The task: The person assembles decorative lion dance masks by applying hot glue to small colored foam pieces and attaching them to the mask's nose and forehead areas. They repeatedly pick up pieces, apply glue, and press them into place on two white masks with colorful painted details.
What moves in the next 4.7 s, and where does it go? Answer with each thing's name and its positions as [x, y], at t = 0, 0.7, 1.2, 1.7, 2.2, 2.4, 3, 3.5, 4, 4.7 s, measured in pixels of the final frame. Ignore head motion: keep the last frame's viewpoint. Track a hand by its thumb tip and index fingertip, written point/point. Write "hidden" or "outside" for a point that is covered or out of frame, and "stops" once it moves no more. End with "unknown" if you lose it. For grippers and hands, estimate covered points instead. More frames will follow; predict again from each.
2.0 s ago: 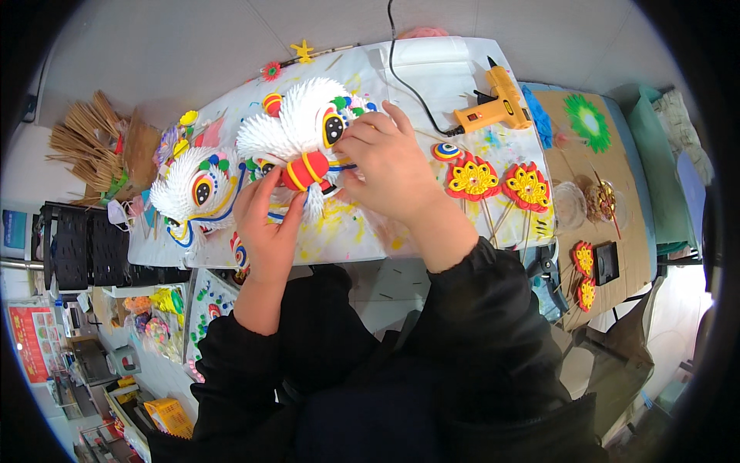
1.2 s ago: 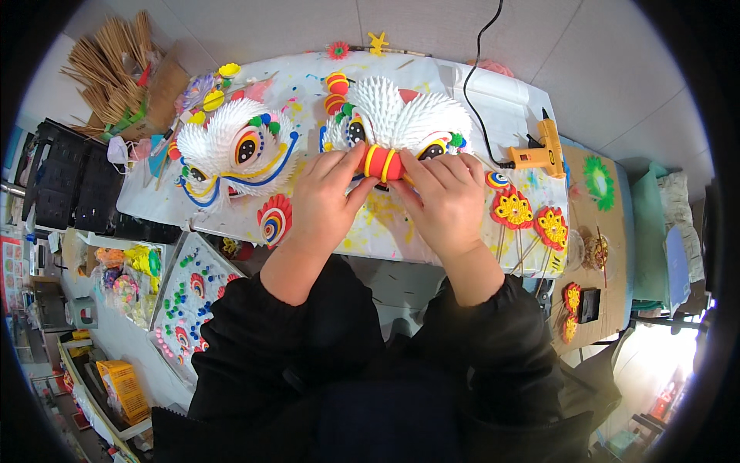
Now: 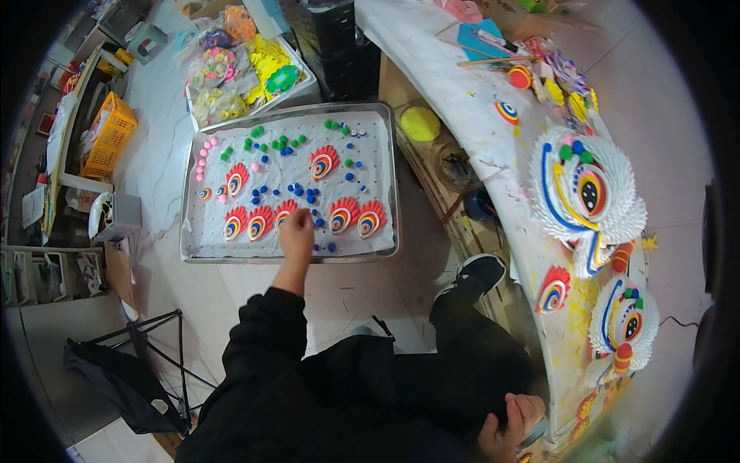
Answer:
orange hot glue gun: [610, 388] [610, 388] [610, 388] [610, 388] [610, 388] [610, 388] [614, 382] [638, 423] outside outside
small blue foam ball: hidden hidden [317, 184] [511, 365] [566, 418] [571, 425] [556, 409] [566, 407] [593, 415] [585, 420]
small blue foam ball: hidden hidden hidden [500, 370] [552, 409] [567, 420] [547, 400] [554, 399] [585, 409] [578, 409]
left hand: [312, 215]/[310, 212] [310, 194]/[309, 190] [311, 177]/[319, 175] [513, 365]/[510, 372] [556, 426]/[573, 414] [559, 433]/[577, 422] [546, 419]/[561, 407] [559, 414]/[571, 401] [583, 423]/[598, 408] [568, 431]/[589, 415]
right hand: [489, 417]/[505, 402] [476, 410]/[493, 390] [466, 402]/[485, 384] [553, 437]/[565, 432] [597, 412]/[590, 409] [610, 388]/[599, 385] [615, 377]/[609, 381] [627, 422]/[629, 421] outside/[579, 460] outside/[574, 460]

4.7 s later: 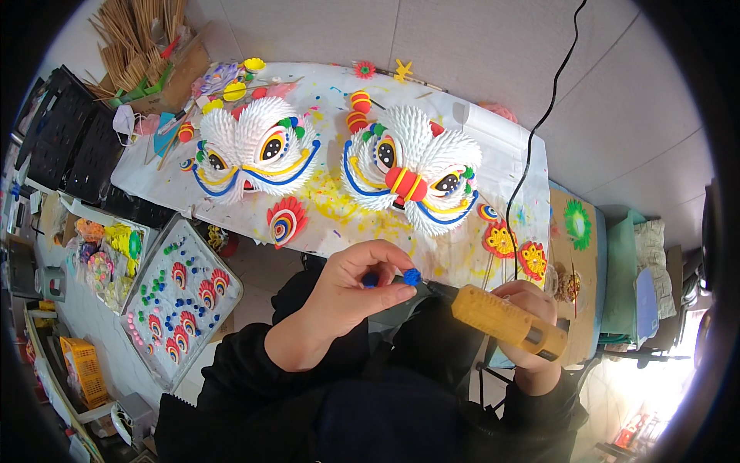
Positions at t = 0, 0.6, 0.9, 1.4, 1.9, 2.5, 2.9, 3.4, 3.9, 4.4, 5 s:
orange hot glue gun: [506, 321] [506, 321] [506, 321] [555, 276] [557, 272] [549, 271] [548, 272] [549, 272] [540, 265] [547, 270] [534, 284]
small blue foam ball: [412, 277] [414, 279] [415, 277] [341, 193] [385, 185] [389, 189] [388, 189] [388, 188] [389, 182] stops
small blue foam ball: [370, 279] [371, 281] [372, 281] hidden hidden hidden hidden hidden hidden hidden [345, 244]
left hand: [404, 302]/[403, 269] [406, 305]/[406, 272] [406, 304]/[406, 271] [348, 203]/[341, 190] [389, 193]/[386, 182] [397, 197]/[389, 186] [396, 196]/[389, 185] [398, 198]/[390, 184] [395, 190]/[389, 179] [391, 186]/[390, 178] [346, 239]/[350, 221]
right hand: [483, 329]/[497, 312] [486, 329]/[500, 314] [486, 326]/[499, 312] [525, 295]/[527, 278] [527, 302]/[530, 289] [524, 299]/[526, 286] [522, 299]/[524, 286] [522, 301]/[524, 288] [514, 297]/[517, 285] [520, 300]/[522, 287] [511, 309]/[515, 280]

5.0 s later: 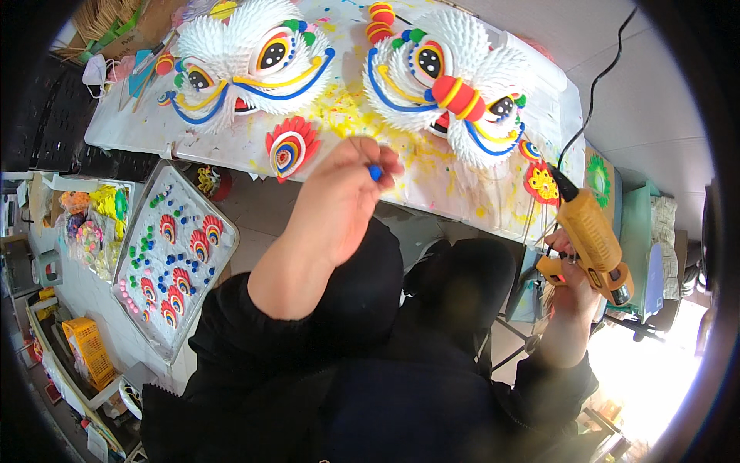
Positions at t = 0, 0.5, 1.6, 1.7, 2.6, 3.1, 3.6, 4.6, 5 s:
orange hot glue gun: [593, 241] [555, 279] [543, 284] [543, 284] [572, 130] [576, 136] stops
small blue foam ball: [375, 172] [445, 212] [457, 226] [459, 226] [407, 184] [492, 233] [496, 214] [477, 119] [481, 118]
left hand: [376, 166]/[382, 143] [439, 229]/[450, 191] [441, 238]/[450, 209] [441, 238]/[452, 208] [394, 193]/[399, 171] [479, 239]/[487, 211] [460, 216]/[464, 200] [444, 114]/[473, 94] [427, 117]/[447, 67]
right hand: [566, 266]/[569, 232] [533, 280]/[545, 269] [518, 286]/[533, 274] [518, 284]/[533, 273] [573, 132]/[568, 129] [473, 262]/[498, 229] [486, 228]/[500, 210] [474, 128]/[483, 115] [481, 127]/[488, 109]

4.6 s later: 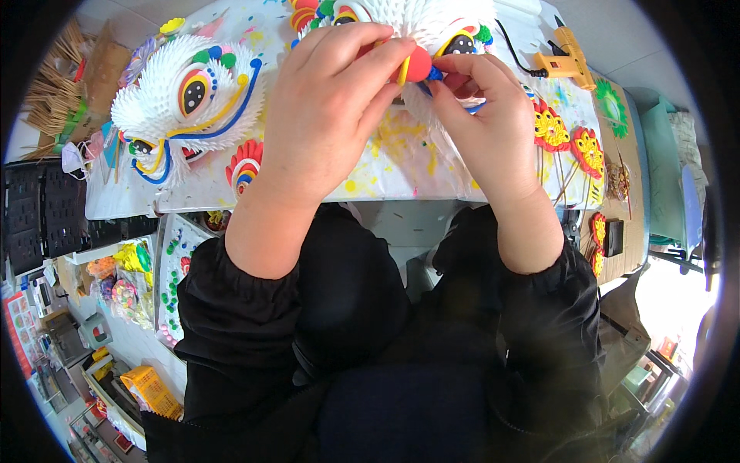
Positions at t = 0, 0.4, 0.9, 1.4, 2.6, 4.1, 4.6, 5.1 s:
white lion mask with red striped nose: [410, 29] [410, 29] [410, 29] [410, 29] [410, 29] [396, 48] stops
left hand: [387, 85]/[408, 47] [369, 95]/[363, 29] [365, 77]/[359, 63] [365, 79]/[358, 66] [402, 83]/[410, 28] [293, 64]/[294, 67] [253, 215]/[238, 199] [275, 188]/[247, 174]
right hand: [435, 87]/[440, 67] [442, 83]/[444, 59] [442, 79]/[449, 67] [442, 84]/[448, 64] [443, 79]/[446, 62] [493, 55]/[481, 60] [577, 126]/[578, 132] [549, 111]/[546, 108]

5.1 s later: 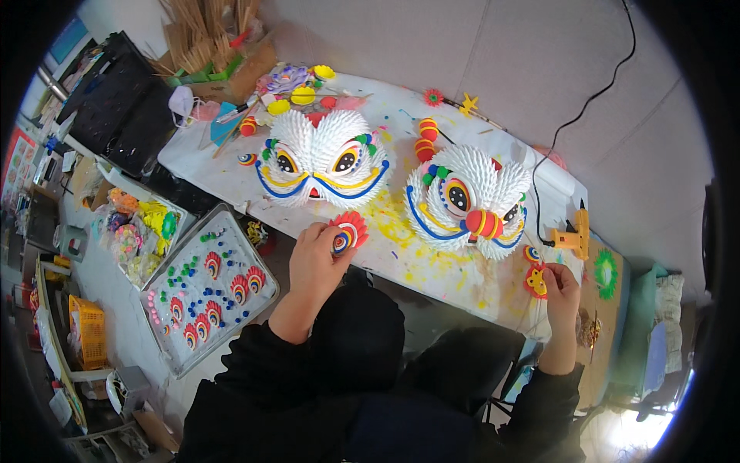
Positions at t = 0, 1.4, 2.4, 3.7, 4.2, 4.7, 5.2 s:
orange hot glue gun: [577, 238] [577, 238] [577, 235] [553, 344] [547, 343] [549, 347] [555, 344]
multicolored teardrop foam piece: [532, 255] [490, 291] [455, 298] [462, 304] stops
left hand: [351, 251]/[336, 230] [496, 294]/[504, 274] [452, 293]/[471, 274] [458, 303]/[480, 278] stops
right hand: [546, 270]/[545, 267] [496, 308]/[517, 292] [569, 230]/[566, 240] [525, 353]/[543, 340] [525, 351]/[542, 342] [530, 356]/[543, 344] [529, 349]/[547, 337]

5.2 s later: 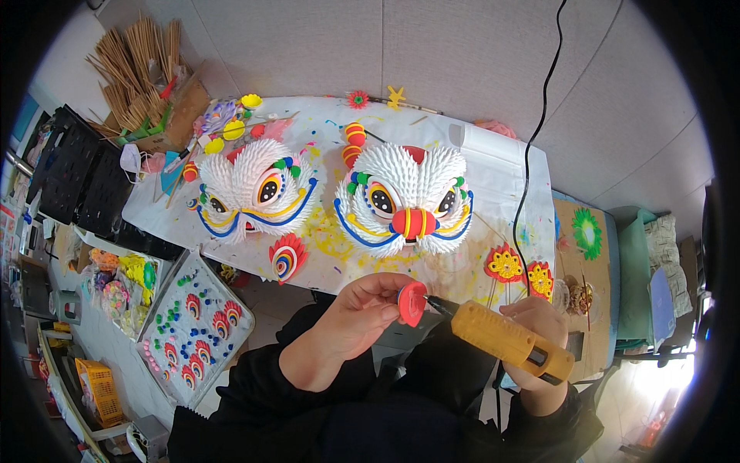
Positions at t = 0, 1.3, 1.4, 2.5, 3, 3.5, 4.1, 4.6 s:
orange hot glue gun: [509, 341] [542, 206] [540, 205] [535, 211] stops
multicolored teardrop foam piece: [412, 303] [400, 279] [400, 279] [430, 261] [425, 188] [420, 193] stops
left hand: [389, 312]/[413, 282] [386, 291]/[396, 260] [388, 292]/[396, 260] [435, 274]/[425, 247] [404, 235]/[398, 205] [410, 238]/[407, 211] [408, 208]/[408, 188] [401, 200]/[412, 175]
right hand: [490, 345]/[507, 330] [545, 201]/[540, 200] [540, 203]/[534, 202] [440, 274]/[437, 250] [428, 203]/[429, 177] [425, 209]/[425, 182] stops

